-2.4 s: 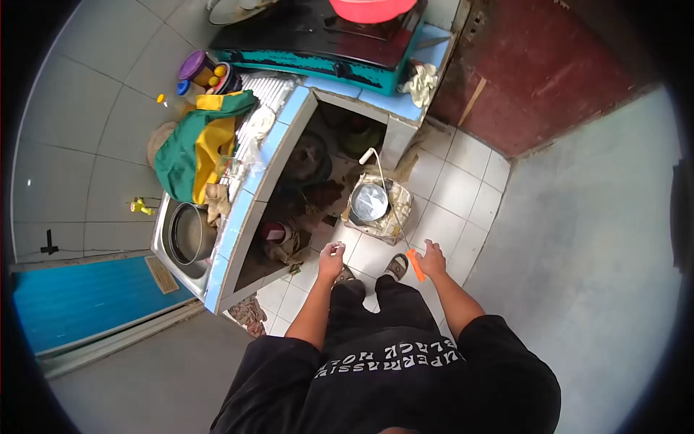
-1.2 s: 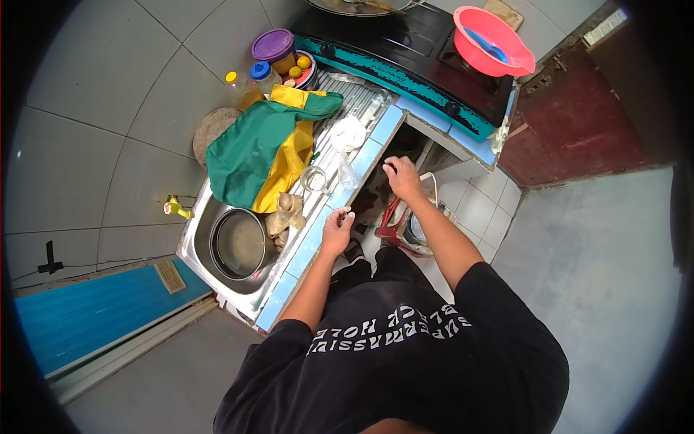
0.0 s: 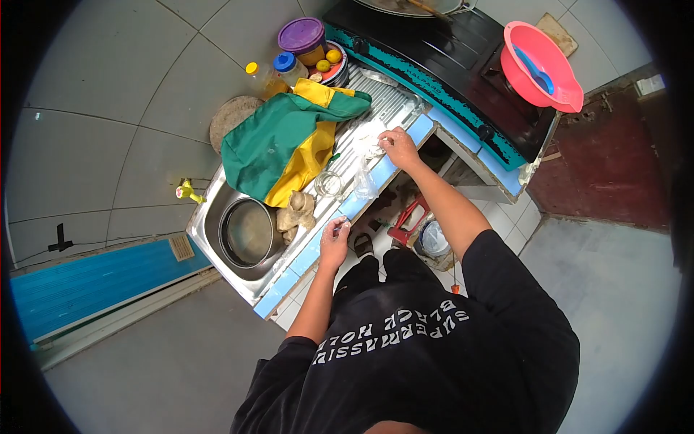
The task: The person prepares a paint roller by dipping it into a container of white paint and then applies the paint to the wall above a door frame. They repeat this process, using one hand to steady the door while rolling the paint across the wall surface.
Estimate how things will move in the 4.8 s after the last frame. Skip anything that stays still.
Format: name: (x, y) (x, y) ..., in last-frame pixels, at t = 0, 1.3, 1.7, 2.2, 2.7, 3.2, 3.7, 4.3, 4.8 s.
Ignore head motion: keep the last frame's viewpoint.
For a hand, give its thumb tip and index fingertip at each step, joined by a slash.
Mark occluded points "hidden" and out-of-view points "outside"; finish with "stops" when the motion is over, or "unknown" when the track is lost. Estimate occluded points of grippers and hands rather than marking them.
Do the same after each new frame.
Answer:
plastic bag of white paint: (370, 143) (395, 202) (441, 262) (447, 298) (436, 296) (427, 272) (427, 262) stops
left hand: (348, 224)/(345, 219) (378, 222)/(361, 191) (427, 275)/(442, 261) (436, 315)/(443, 305) (431, 312)/(430, 304) (425, 286)/(421, 283) (428, 272)/(427, 272) stops
right hand: (380, 144)/(379, 140) (430, 182)/(426, 175) (480, 259)/(475, 250) (480, 283)/(476, 286) (459, 276)/(456, 279) (443, 255)/(439, 259) (440, 248)/(436, 249) (440, 249)/(433, 251) (434, 252)/(431, 251)

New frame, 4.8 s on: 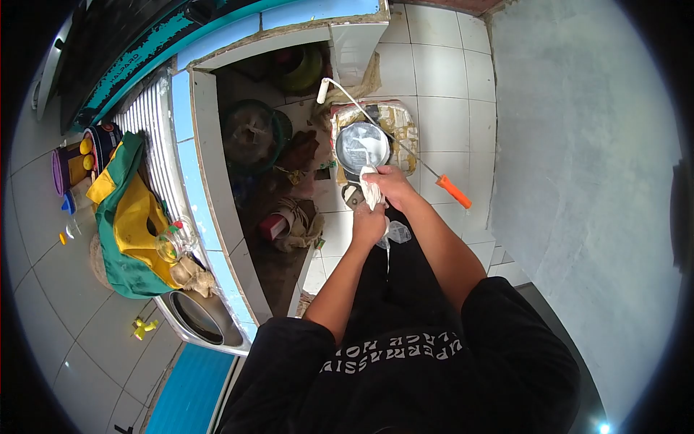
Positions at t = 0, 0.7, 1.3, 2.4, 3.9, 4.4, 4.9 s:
left hand: (379, 204)/(383, 204) (382, 205)/(384, 206) (379, 206)/(379, 211) (377, 209)/(374, 216) (387, 208)/(389, 211) (390, 213)/(385, 219) (389, 209)/(384, 216)
right hand: (364, 176)/(361, 176) (363, 175)/(364, 180) (362, 177)/(364, 182) (358, 179)/(365, 178) (370, 178)/(373, 182) stops

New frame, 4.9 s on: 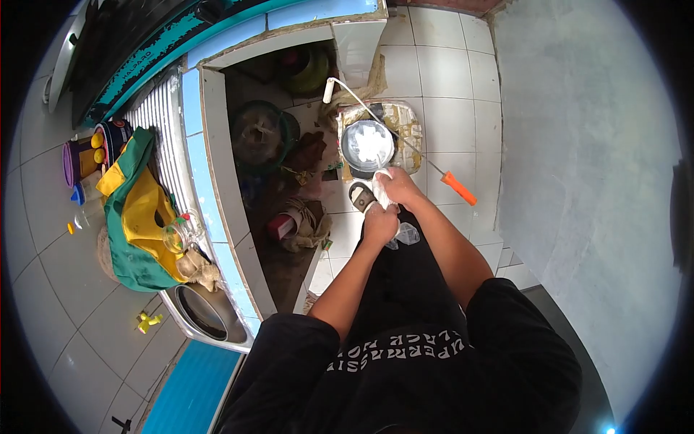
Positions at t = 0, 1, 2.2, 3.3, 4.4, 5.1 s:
plastic bag of white paint: (381, 191) (367, 196) (363, 185) (376, 190) (387, 190) (387, 193)
left hand: (393, 204)/(389, 211) (382, 207)/(380, 213) (377, 197)/(376, 203) (389, 203)/(384, 212) (401, 207)/(395, 210) (400, 208)/(392, 213)
right hand: (377, 173)/(379, 178) (363, 179)/(367, 182) (359, 167)/(365, 166) (366, 166)/(368, 174) (372, 153)/(367, 158) (369, 150)/(366, 156)

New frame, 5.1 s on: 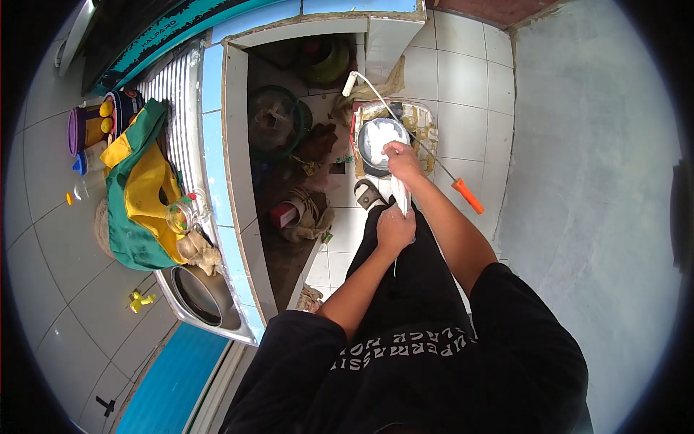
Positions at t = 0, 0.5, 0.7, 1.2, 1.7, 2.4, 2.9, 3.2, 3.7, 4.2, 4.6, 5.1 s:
plastic bag of white paint: (400, 193) (405, 195) (406, 196) (393, 200) (393, 198) (387, 198) (372, 182) (302, 171) (171, 114) (200, 123) (210, 122) (209, 122)
left hand: (412, 209)/(402, 213) (414, 212)/(407, 215) (413, 213)/(406, 216) (398, 219)/(387, 216) (396, 220)/(383, 215) (370, 224)/(362, 203) (346, 221)/(342, 201) (266, 210)/(261, 195) (136, 154)/(133, 138) (169, 149)/(166, 139) (168, 156)/(168, 147) (173, 151)/(174, 142)
right hand: (386, 148)/(383, 153) (395, 149)/(392, 156) (396, 150)/(394, 158) (397, 158)/(393, 165) (395, 154)/(391, 162) (410, 163)/(407, 175) (399, 144)/(393, 162) (262, 128)/(274, 154) (92, 107)/(106, 119) (147, 119)/(156, 128) (187, 111)/(192, 120) (176, 118)/(187, 116)

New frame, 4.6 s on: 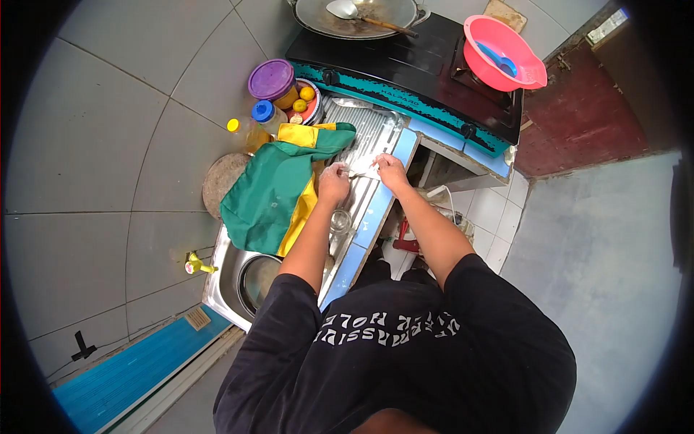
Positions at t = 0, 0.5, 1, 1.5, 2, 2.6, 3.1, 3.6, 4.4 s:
left hand: (345, 174)/(344, 167) (356, 175)/(354, 168) (352, 178)/(350, 172) (352, 179)/(349, 171) (353, 178)/(351, 171) (393, 195)/(389, 187) (425, 251)/(421, 244) (421, 281)/(417, 277) (417, 294)/(414, 288)
right hand: (377, 157)/(373, 164) (379, 159)/(381, 162) (366, 164)/(368, 164) (367, 173)/(367, 169) (369, 185)/(371, 172) (445, 235)/(450, 223) (477, 268)/(480, 262) (461, 255)/(461, 257) (454, 246)/(454, 250)

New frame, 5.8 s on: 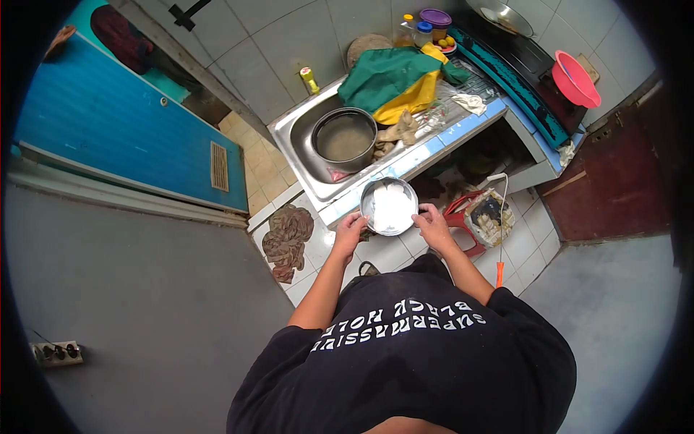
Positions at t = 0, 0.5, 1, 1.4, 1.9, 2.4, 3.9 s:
round blue paint container: (389, 206) (373, 184) (363, 151) (355, 144) (350, 142) stops
left hand: (366, 216)/(367, 216) (350, 193)/(353, 197) (349, 156)/(341, 161) (339, 144)/(333, 152) (333, 138)/(332, 150) stops
right hand: (412, 216)/(417, 212) (394, 187)/(399, 181) (381, 143)/(384, 146) (369, 129)/(373, 137) (361, 124)/(366, 132) stops

